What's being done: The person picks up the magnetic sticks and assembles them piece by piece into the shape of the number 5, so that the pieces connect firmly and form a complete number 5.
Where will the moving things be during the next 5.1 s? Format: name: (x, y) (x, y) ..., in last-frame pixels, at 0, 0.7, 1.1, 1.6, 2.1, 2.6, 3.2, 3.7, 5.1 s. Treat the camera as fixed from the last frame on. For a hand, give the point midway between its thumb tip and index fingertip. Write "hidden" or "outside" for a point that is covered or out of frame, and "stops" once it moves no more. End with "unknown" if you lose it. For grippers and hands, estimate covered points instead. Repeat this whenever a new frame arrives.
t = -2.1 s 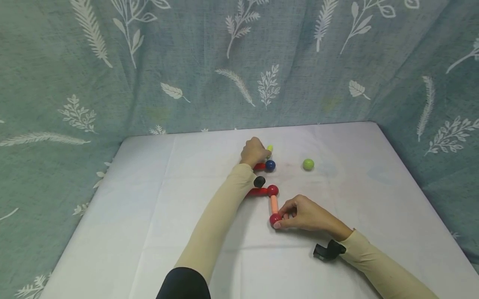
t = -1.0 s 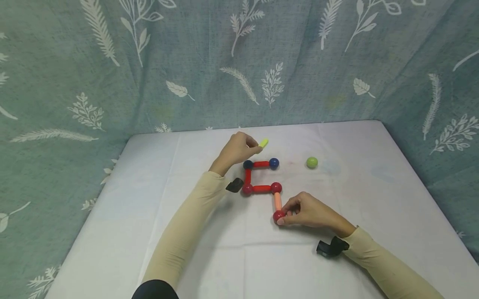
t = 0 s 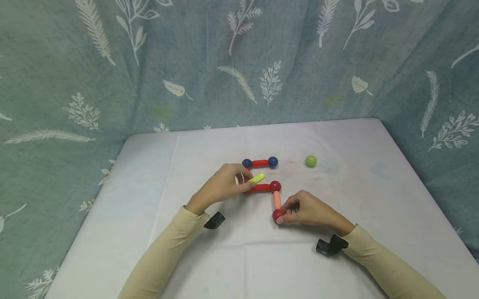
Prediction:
yellow-green magnetic stick: (256, 179) (259, 203) (261, 211) (263, 216) stops
left hand: (245, 184) (248, 207) (250, 214) (251, 217) (252, 217) (251, 216) (253, 187) (271, 154) (296, 148)

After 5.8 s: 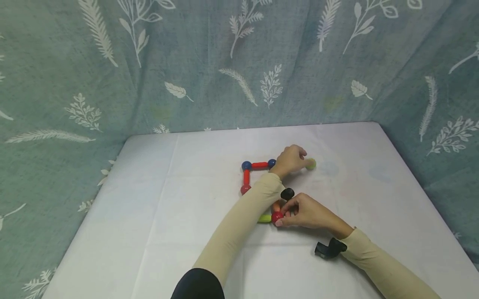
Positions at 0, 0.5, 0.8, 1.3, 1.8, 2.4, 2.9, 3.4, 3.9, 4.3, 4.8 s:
green magnetic ball: (311, 164) (311, 165) (310, 164) (305, 159) (298, 156) (281, 157) (262, 168) (250, 185) (244, 198) (242, 208) (244, 212)
left hand: (300, 158) (301, 162) (301, 163) (296, 158) (290, 155) (272, 156) (254, 169) (242, 186) (235, 199) (234, 209) (236, 213)

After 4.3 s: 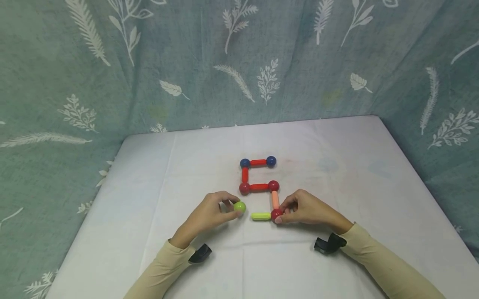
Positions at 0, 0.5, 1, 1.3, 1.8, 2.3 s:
green magnetic ball: (239, 208) (241, 212) (244, 215) stops
left hand: (231, 208) (234, 212) (236, 215) stops

